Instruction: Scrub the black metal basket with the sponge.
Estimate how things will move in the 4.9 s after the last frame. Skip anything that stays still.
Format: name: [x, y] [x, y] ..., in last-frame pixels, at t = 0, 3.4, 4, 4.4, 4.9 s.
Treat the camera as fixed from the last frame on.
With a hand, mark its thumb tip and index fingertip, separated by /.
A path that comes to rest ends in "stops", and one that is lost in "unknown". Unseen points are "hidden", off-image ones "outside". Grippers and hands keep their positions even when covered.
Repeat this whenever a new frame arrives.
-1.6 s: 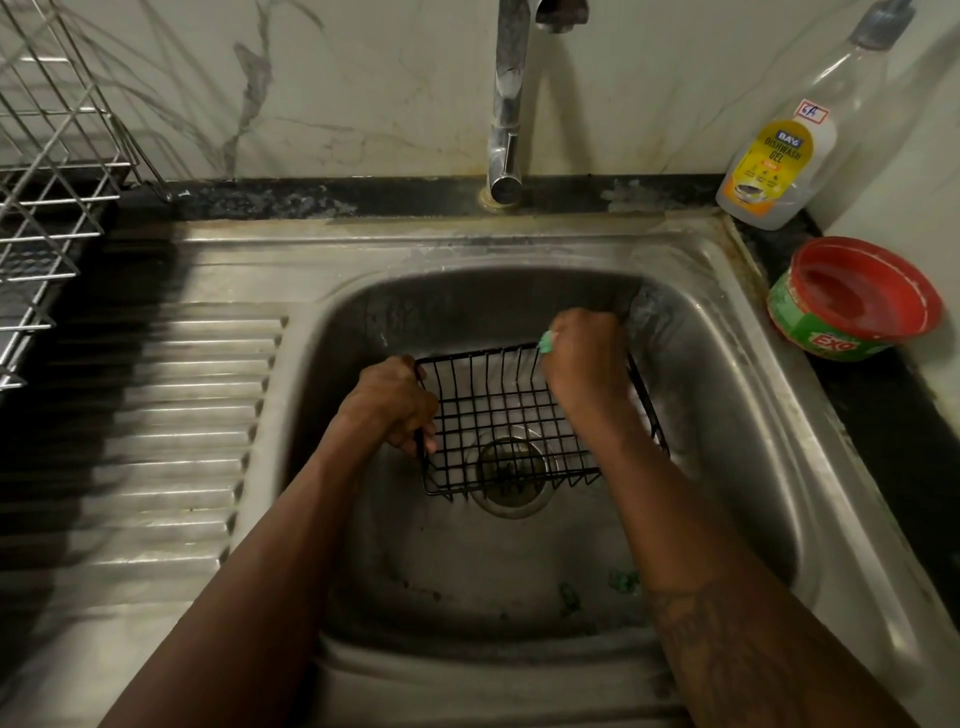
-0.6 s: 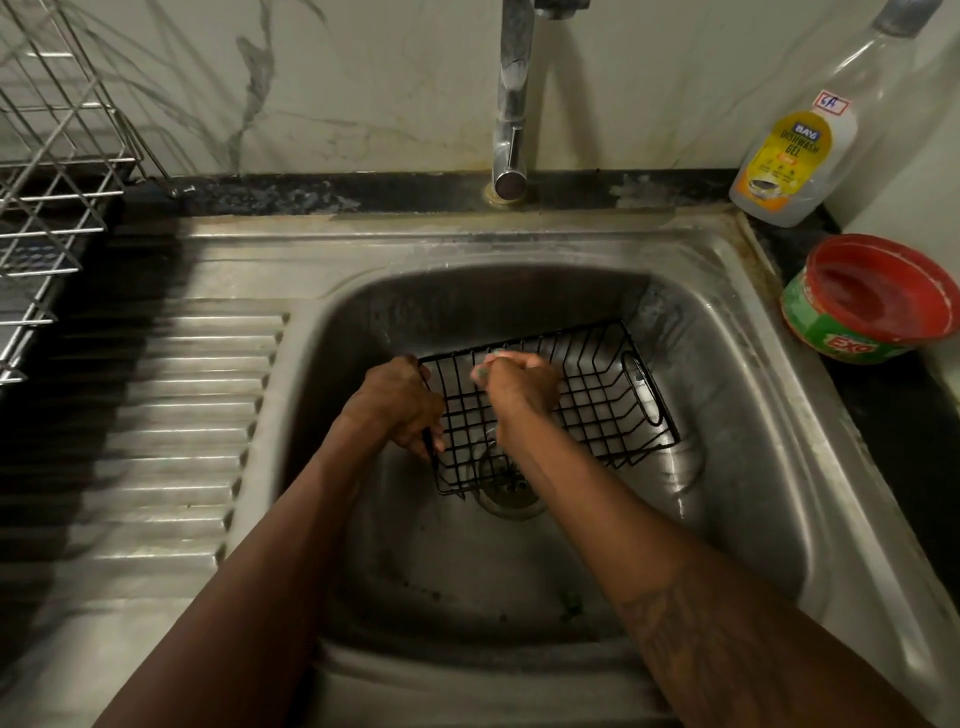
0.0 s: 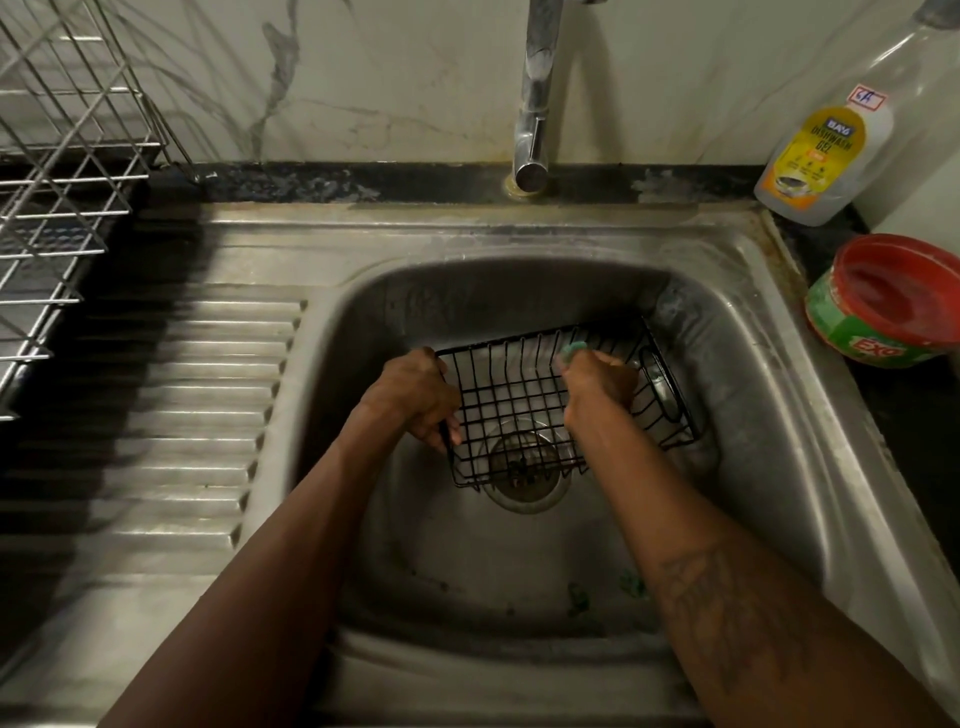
black wire basket: [559, 405] [551, 401] [549, 403] [545, 406] [538, 409]
small green sponge: [574, 351] hidden [472, 423] [493, 461] [517, 399]
left hand: [447, 411]/[444, 380] [439, 391]/[433, 379] [433, 397]/[429, 388] [433, 397]/[428, 389] [434, 389]/[430, 388]
right hand: [556, 364]/[566, 358] [471, 457]/[463, 463] [488, 407]/[477, 415] [503, 425]/[493, 431] [527, 397]/[519, 399]

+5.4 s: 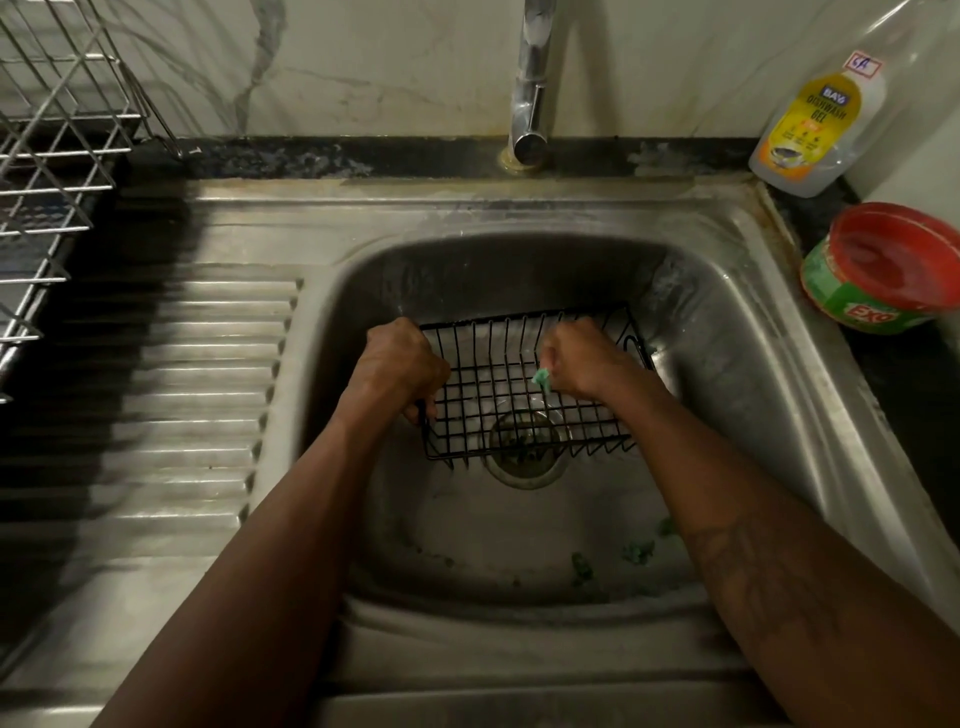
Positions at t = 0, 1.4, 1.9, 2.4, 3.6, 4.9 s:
small green sponge: [542, 378] hidden [560, 353] [571, 315] hidden hidden
right hand: [552, 374]/[549, 373] [603, 405]/[592, 393] [592, 382]/[581, 369] [584, 329]/[575, 304] [651, 393]/[662, 395] [524, 455]/[521, 461]

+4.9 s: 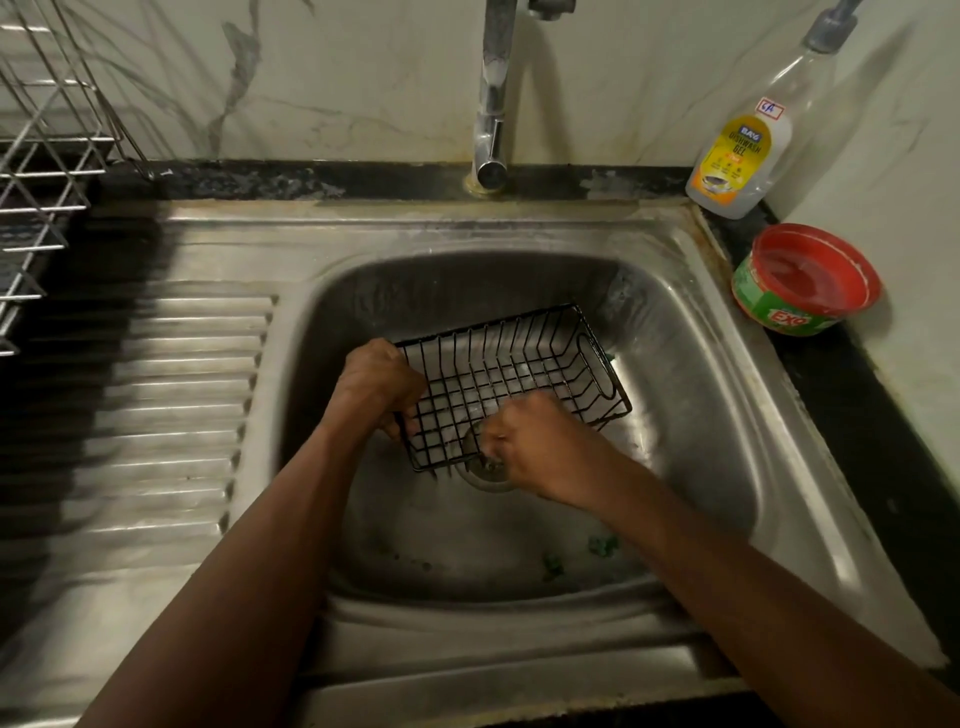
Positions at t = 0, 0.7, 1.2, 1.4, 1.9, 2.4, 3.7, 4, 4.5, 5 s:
black wire basket: [510, 389] [543, 398] [547, 401] [539, 400] [550, 405] [526, 373] [510, 365] [510, 366] [510, 370] [523, 376]
small green sponge: hidden hidden hidden [460, 382] [446, 392] [442, 430] hidden hidden hidden [428, 399]
left hand: [407, 392]/[407, 399] [419, 386]/[435, 377] [432, 397]/[437, 361] [424, 394]/[427, 358] [437, 401]/[438, 367] [414, 368]/[416, 346] [406, 369]/[404, 327] [405, 373]/[400, 331] [406, 374]/[401, 333] [431, 389]/[417, 351]
right hand: [495, 456]/[492, 462] [437, 392]/[434, 387] [440, 387]/[430, 378] [470, 372]/[470, 369] [444, 388]/[445, 376] [463, 420]/[457, 419] [545, 405]/[542, 396] [435, 435]/[436, 420] [508, 423]/[507, 411] [431, 383]/[429, 378]

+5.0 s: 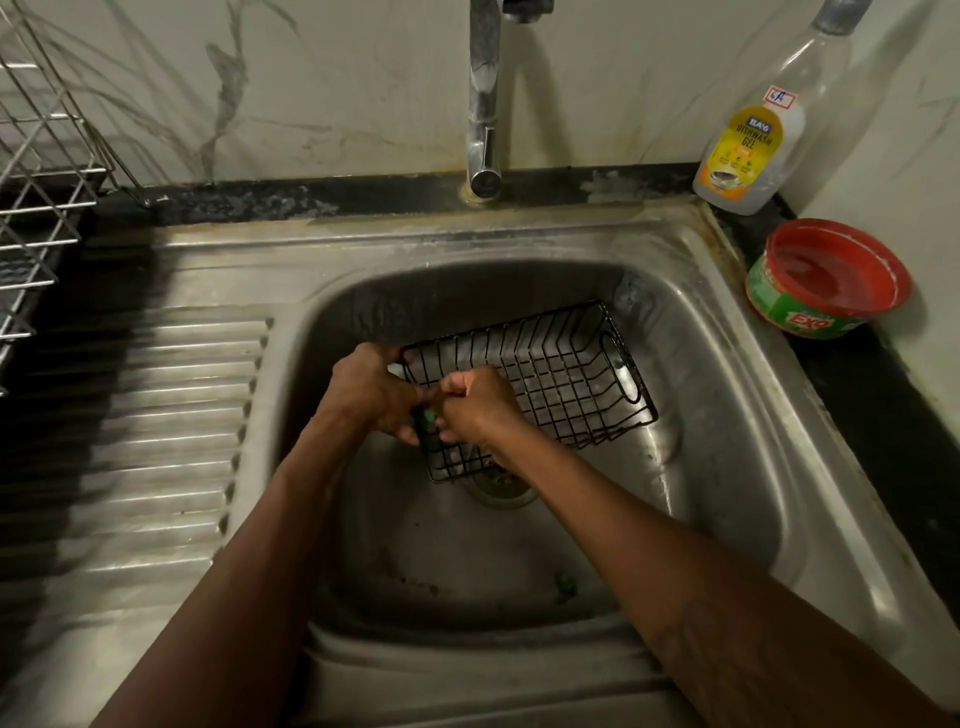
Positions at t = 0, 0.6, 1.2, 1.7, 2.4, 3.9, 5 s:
black wire basket: [528, 390] [539, 405] [532, 399] [529, 398] [522, 388] [518, 425] [518, 425]
small green sponge: [430, 416] hidden hidden [453, 458] [489, 381] [832, 209] [522, 309]
left hand: [433, 406]/[418, 367] [451, 408]/[428, 391] [410, 403]/[404, 388] [407, 397]/[408, 361] [473, 462]/[469, 471] [752, 263]/[749, 238] [443, 342]/[464, 327]
right hand: [433, 399]/[432, 395] [428, 406]/[430, 400] [446, 466]/[441, 452] [458, 446]/[456, 437] [497, 379]/[495, 373] [825, 234]/[834, 222] [541, 322]/[541, 294]

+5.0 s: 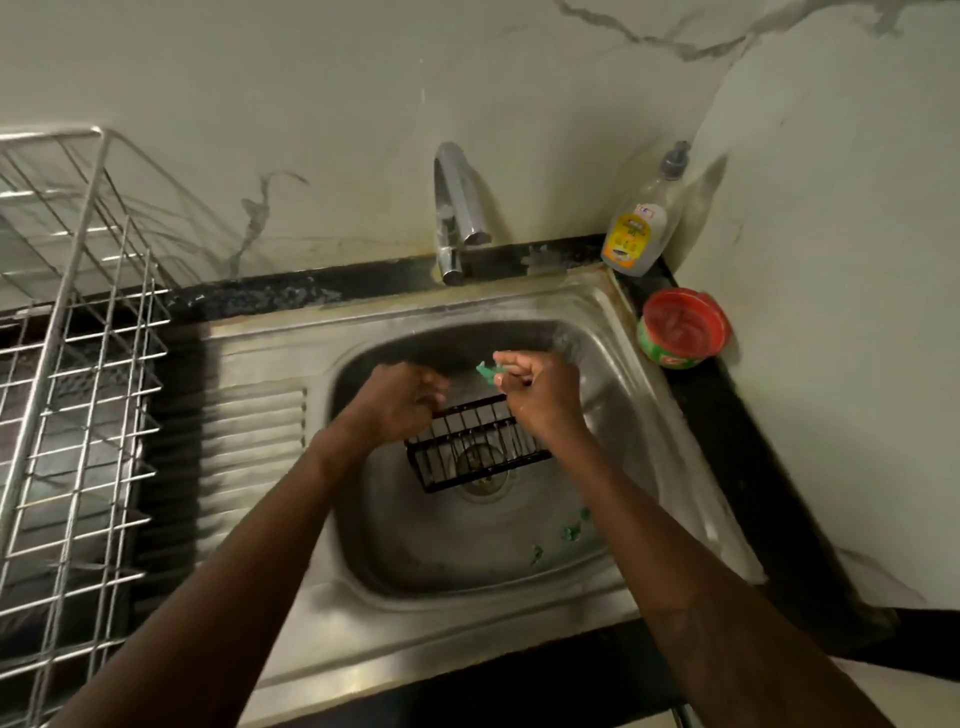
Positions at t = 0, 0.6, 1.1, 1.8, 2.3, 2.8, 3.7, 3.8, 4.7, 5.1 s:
black wire basket: [483, 441] [510, 428] [511, 429] [511, 421] [515, 421] [514, 420] [509, 422] [507, 423] [498, 443] [471, 457]
small green sponge: [487, 371] [507, 381] [525, 381] [552, 380] [464, 448] [465, 448] [562, 362] [564, 358] [455, 371] [468, 399]
left hand: [436, 398]/[449, 385] [416, 420]/[421, 429] [418, 426]/[424, 434] [422, 431]/[424, 446] [422, 433]/[424, 447] [421, 432]/[423, 447] [452, 431]/[464, 423] [482, 410]/[489, 405] [448, 379]/[465, 409] [419, 409]/[423, 438]
right hand: [501, 380]/[500, 359] [518, 393]/[514, 384] [552, 383]/[541, 372] [575, 388]/[567, 380] [489, 448]/[481, 434] [471, 469]/[462, 457] [566, 380]/[570, 364] [569, 375]/[571, 363] [475, 381]/[464, 376] [505, 405]/[480, 396]

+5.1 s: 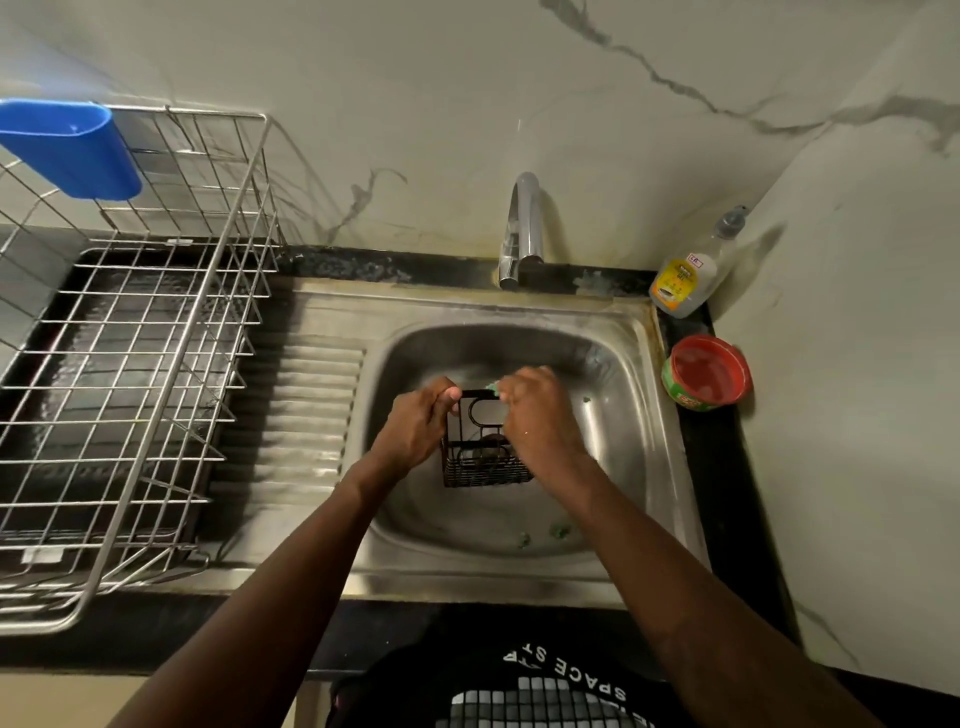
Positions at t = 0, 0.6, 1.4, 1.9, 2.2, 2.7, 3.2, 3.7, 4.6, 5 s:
black wire basket: [487, 441] [497, 440] [498, 416] [487, 405] [495, 399] [525, 414] [531, 413] [518, 412] stops
small green sponge: [495, 389] [525, 379] [478, 418] [490, 399] [524, 353] [541, 340] [498, 372] [467, 413] [513, 388] [534, 377]
left hand: [453, 387]/[451, 412] [448, 402]/[448, 427] [451, 398]/[456, 425] [445, 392]/[445, 424] [464, 403]/[467, 430] [470, 401]/[478, 416] [486, 392]/[484, 413] [450, 424]/[445, 438] [449, 424]/[446, 440] [454, 417]/[449, 438]
right hand: [524, 401]/[505, 389] [535, 389]/[525, 379] [513, 429]/[487, 419] [513, 410]/[491, 401] [534, 349]/[525, 345] [559, 342]/[546, 341] [514, 367]/[507, 369] [482, 430]/[467, 410] [461, 419]/[458, 424] [537, 388]/[524, 380]

